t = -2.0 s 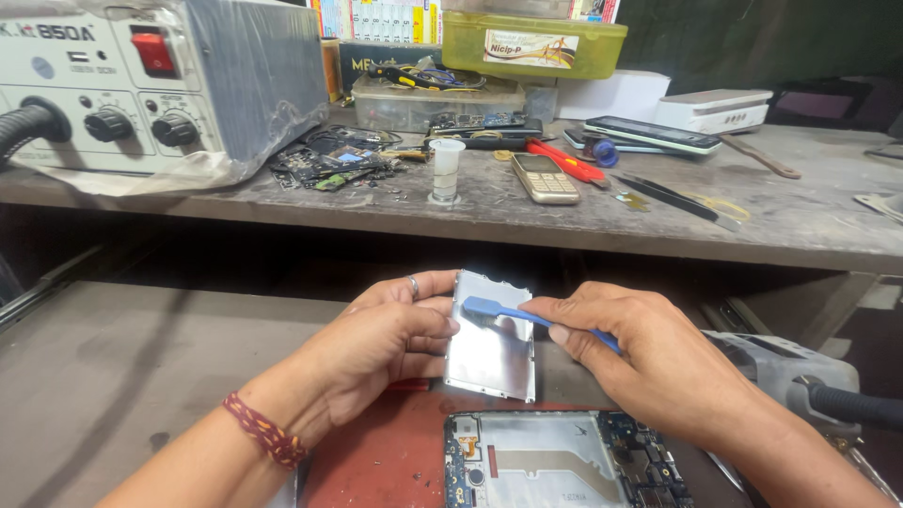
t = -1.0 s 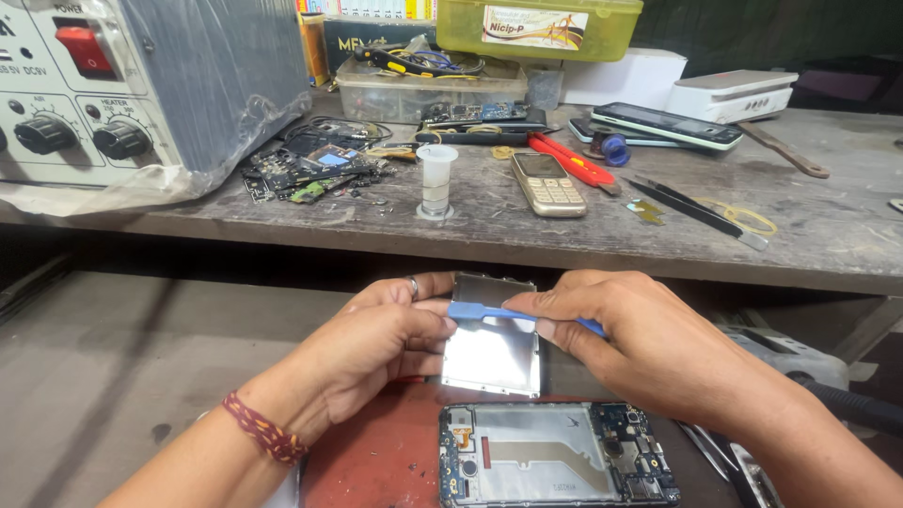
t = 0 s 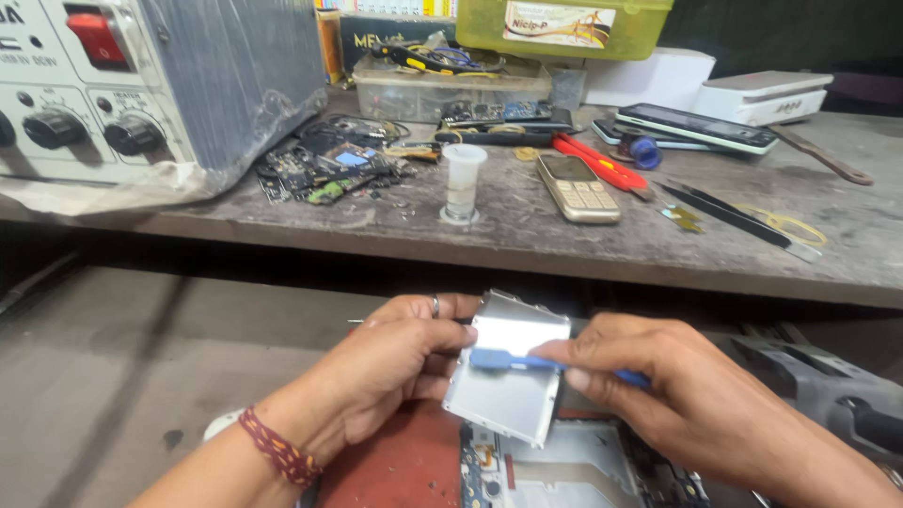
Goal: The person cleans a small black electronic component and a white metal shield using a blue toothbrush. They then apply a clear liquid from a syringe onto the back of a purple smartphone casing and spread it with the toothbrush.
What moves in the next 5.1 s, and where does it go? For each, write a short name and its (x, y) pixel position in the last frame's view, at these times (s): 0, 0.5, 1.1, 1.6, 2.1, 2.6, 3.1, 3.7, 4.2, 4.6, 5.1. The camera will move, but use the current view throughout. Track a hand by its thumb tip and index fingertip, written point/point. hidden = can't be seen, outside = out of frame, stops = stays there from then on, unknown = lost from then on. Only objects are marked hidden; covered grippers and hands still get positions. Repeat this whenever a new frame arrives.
blue toothbrush: (556, 367) (555, 363) (557, 355) (549, 373) (548, 376) (532, 397) (540, 414) (529, 407) (542, 401) (560, 372) (557, 389)
silver metal shield plate: (508, 368) (503, 376) (506, 367) (504, 368) (505, 386) (500, 413) (502, 414) (507, 421) (495, 412) stops
left hand: (469, 334)/(498, 319) (473, 331)/(491, 328) (463, 329)/(486, 316) (467, 326)/(492, 321) (472, 332)/(495, 339) (477, 352)/(509, 359) (473, 355)/(506, 357) (486, 359)/(514, 364) (478, 357)/(507, 357) stops
right hand: (571, 389)/(537, 369) (566, 380)/(532, 350) (570, 372)/(533, 344) (557, 397)/(518, 364) (551, 398)/(513, 369) (551, 419)/(511, 392) (557, 435)/(518, 412) (549, 429)/(504, 393) (558, 422)/(523, 394) (574, 394)/(534, 360) (571, 416)/(531, 380)

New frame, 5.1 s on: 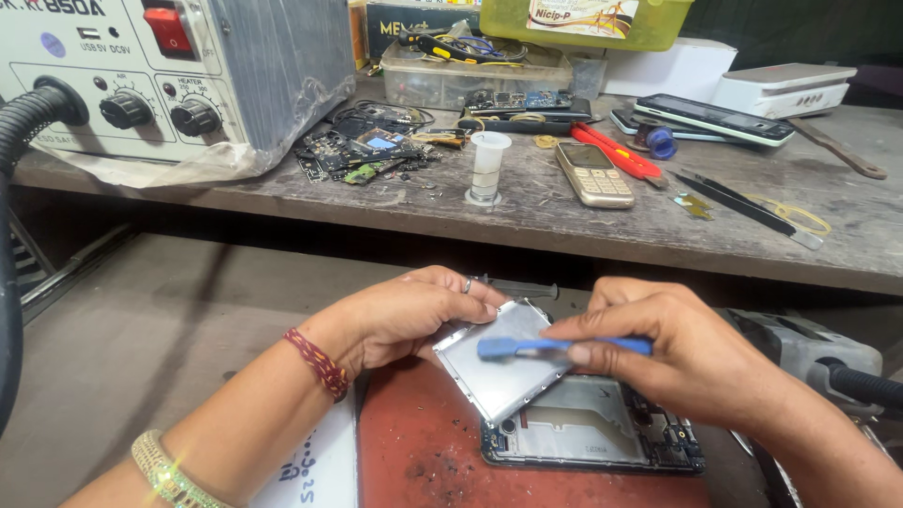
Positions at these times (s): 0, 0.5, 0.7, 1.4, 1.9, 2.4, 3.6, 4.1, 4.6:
blue toothbrush: (564, 344) (549, 352) (543, 355) (544, 356) (535, 365) (531, 368) (581, 321) (582, 344) (595, 346)
silver metal shield plate: (504, 361) (512, 369) (510, 368) (514, 374) (508, 365) (503, 363) (457, 349) (467, 349) (476, 333)
left hand: (490, 315)/(518, 317) (499, 317)/(528, 324) (495, 319)/(524, 326) (501, 324)/(527, 324) (495, 321)/(516, 318) (489, 320)/(519, 316) (461, 312)/(481, 320) (472, 308)/(490, 323) (469, 292)/(487, 298)
right hand: (576, 368)/(541, 337) (569, 362)/(525, 325) (559, 364)/(515, 328) (558, 371)/(520, 343) (550, 380)/(518, 356) (556, 383)/(524, 359) (589, 340)/(578, 319) (579, 366)/(566, 338) (557, 312)/(542, 269)

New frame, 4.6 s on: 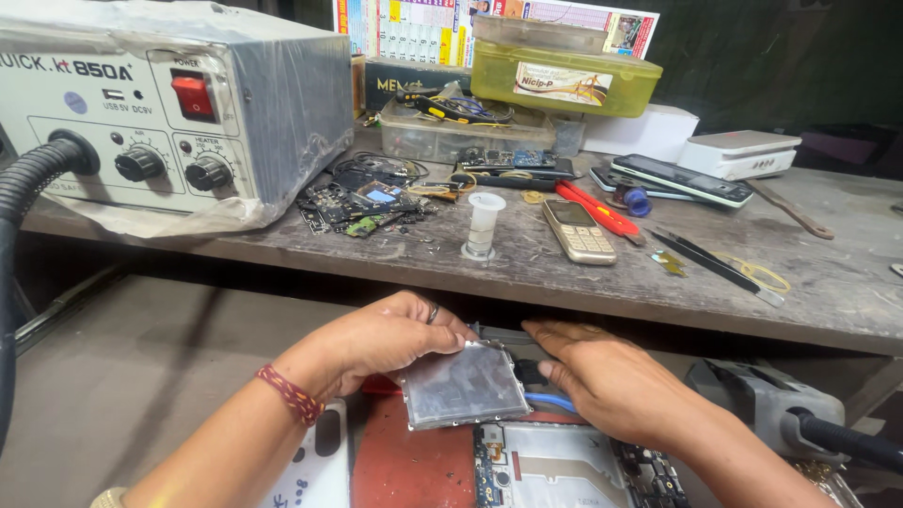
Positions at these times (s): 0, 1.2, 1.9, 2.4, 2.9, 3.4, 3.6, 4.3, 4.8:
silver metal shield plate: (464, 385) (476, 405) (490, 426) (478, 428) (474, 425) (480, 406) (481, 433) (487, 451) (487, 451)
flux paste syringe barrel: hidden (470, 349) (515, 361) (570, 417) (570, 417) (570, 412) (568, 409) (556, 375) (531, 334)
translucent syringe plunger: hidden (530, 353) (577, 341) (642, 283) (602, 356) (599, 379) (619, 368) (621, 322) (649, 269)
left hand: (458, 344)/(475, 349) (475, 364)/(500, 340) (506, 372)/(527, 357) (495, 380)/(517, 370) (494, 376)/(513, 381) (467, 364)/(490, 375) (472, 393)/(487, 398) (535, 388)/(539, 346) (531, 350)/(554, 340)
right hand: (543, 364)/(528, 321) (566, 355)/(549, 328) (552, 357)/(529, 316) (669, 259)/(625, 279) (578, 392)/(600, 375) (587, 445)/(598, 402) (596, 423)/(618, 400) (577, 377)/(600, 384) (624, 282)/(591, 307)

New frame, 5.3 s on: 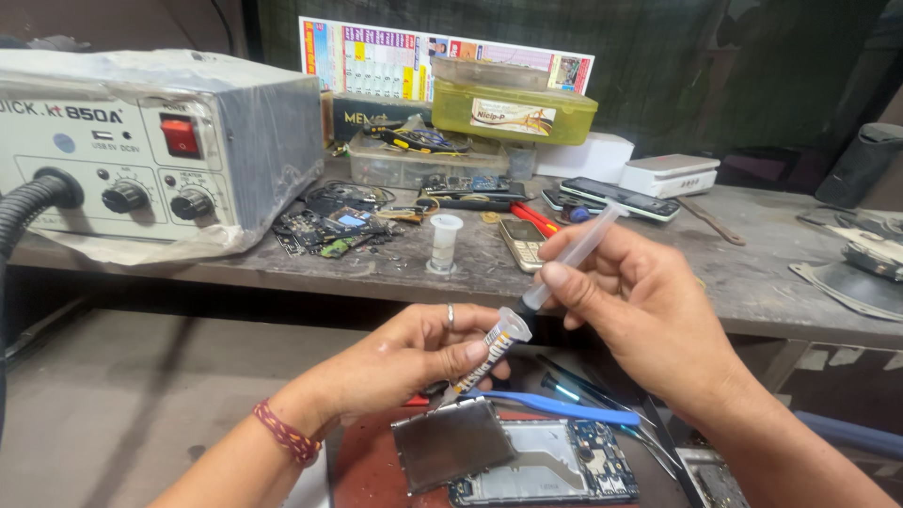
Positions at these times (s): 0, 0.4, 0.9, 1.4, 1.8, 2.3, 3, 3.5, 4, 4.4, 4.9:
flux paste syringe barrel: (484, 357) (482, 356) (480, 343) (480, 344) (470, 333) (474, 331) (485, 343) (491, 350) (505, 359) (472, 378) (450, 388)
translucent syringe plunger: (573, 257) (551, 267) (546, 260) (549, 261) (539, 262) (540, 269) (554, 291) (557, 295) (554, 292) (517, 308) (493, 314)
left hand: (483, 348)/(515, 330) (484, 347)/(515, 336) (484, 337)/(511, 301) (486, 342)/(509, 292) (480, 336)/(490, 309) (484, 348)/(481, 316) (494, 368)/(460, 313) (488, 370)/(483, 328) (467, 349)/(471, 361) (414, 395)/(420, 390) (309, 436)/(314, 411)
right hand: (552, 272)/(541, 258) (533, 285)/(523, 282) (519, 290)/(513, 254) (518, 285)/(551, 208) (509, 294)/(558, 200) (585, 244)/(519, 242) (601, 230)/(496, 288) (607, 229)/(510, 274) (579, 233)/(525, 286) (526, 243)/(481, 306) (517, 247)/(470, 321)

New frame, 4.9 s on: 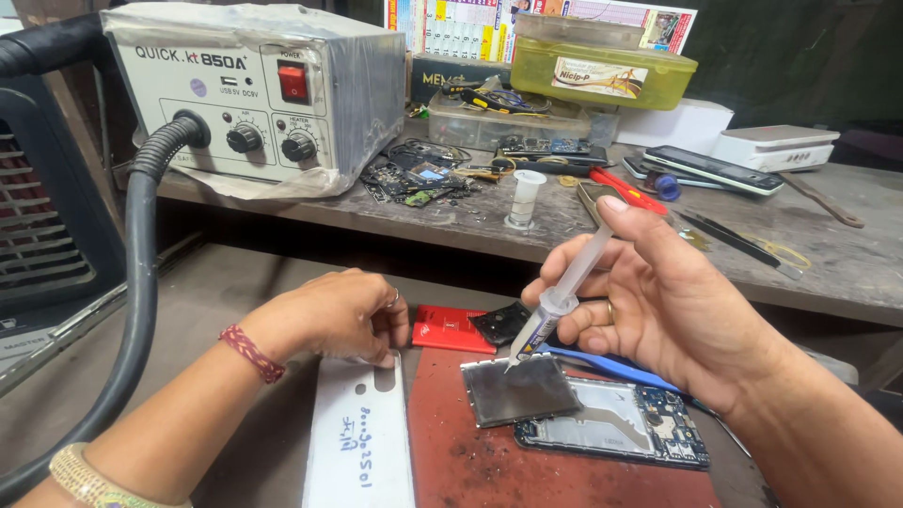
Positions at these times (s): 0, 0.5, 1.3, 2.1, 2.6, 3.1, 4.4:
flux paste syringe barrel: (536, 329) (547, 327) (621, 322) (625, 340) (663, 371) (677, 414) (679, 304)
translucent syringe plunger: (581, 265) (597, 269) (694, 258) (694, 278) (725, 303) (740, 340) (782, 246)
purple phone back cover with white inside: (358, 435) (355, 424) (538, 427) (606, 430) (614, 443) (622, 447) (615, 366)
left hand: (386, 368)/(390, 347) (376, 345)/(379, 333) (464, 342)/(491, 338) (512, 338)/(519, 340) (528, 458)/(567, 378) (527, 447)/(562, 365) (553, 289)/(551, 313)
right hand: (616, 198)/(556, 271) (642, 210)/(575, 276) (748, 187)/(658, 265) (733, 215)/(663, 285) (752, 238)/(699, 312) (763, 258)/(700, 355) (838, 183)/(739, 252)

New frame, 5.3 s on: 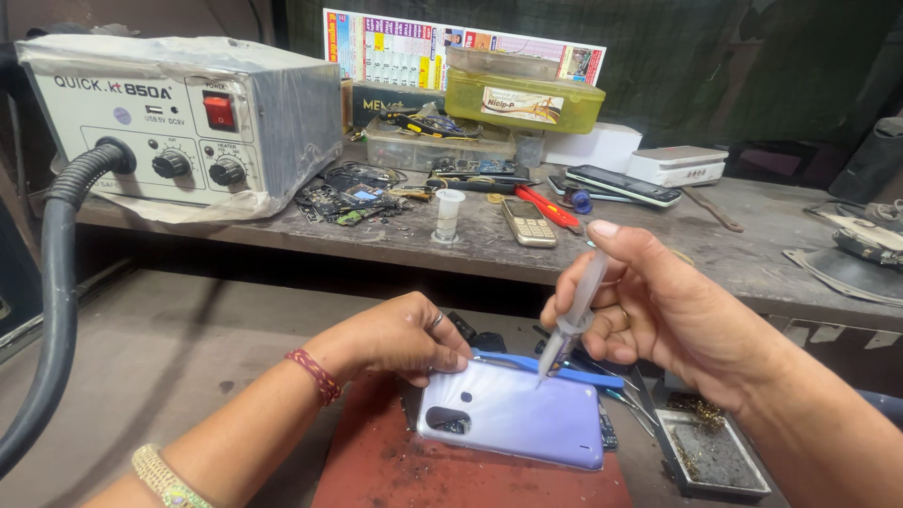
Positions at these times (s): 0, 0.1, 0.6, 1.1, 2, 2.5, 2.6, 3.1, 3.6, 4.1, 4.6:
blue toothbrush: (550, 370) (550, 370) (550, 370) (550, 370) (550, 370) (550, 370) (550, 370) (550, 370) (530, 368) (551, 357) (557, 364)
flux paste syringe barrel: (557, 347) (546, 342) (555, 297) (580, 214) (522, 233) (550, 239) (548, 240) (558, 251) stops
translucent syringe plunger: (588, 285) (584, 278) (617, 216) (629, 106) (482, 237) (491, 239) (490, 240) (480, 246) stops
purple phone back cover with white inside: (511, 413) (509, 414) (513, 369) (513, 369) (513, 369) (513, 369) (513, 369) (513, 369) (514, 423) (511, 430) (515, 443)
left hand: (463, 366)/(467, 365) (464, 368)/(469, 363) (462, 339)/(465, 330) (488, 222)/(490, 219) (466, 221)/(445, 236) (475, 251)/(460, 255) (485, 256)/(470, 255) (486, 319)/(482, 308) (460, 400)/(471, 376) (447, 400)/(454, 370) (448, 383)/(449, 371)
right hand: (605, 223)/(568, 304) (610, 212)/(562, 293) (680, 139)/(584, 231) (618, 119)/(581, 154) (511, 247)/(497, 219) (549, 259)/(538, 211) (548, 263)/(540, 219) (545, 322)/(537, 297) (540, 381)/(515, 350) (554, 369)/(550, 343) (532, 392)/(540, 379)

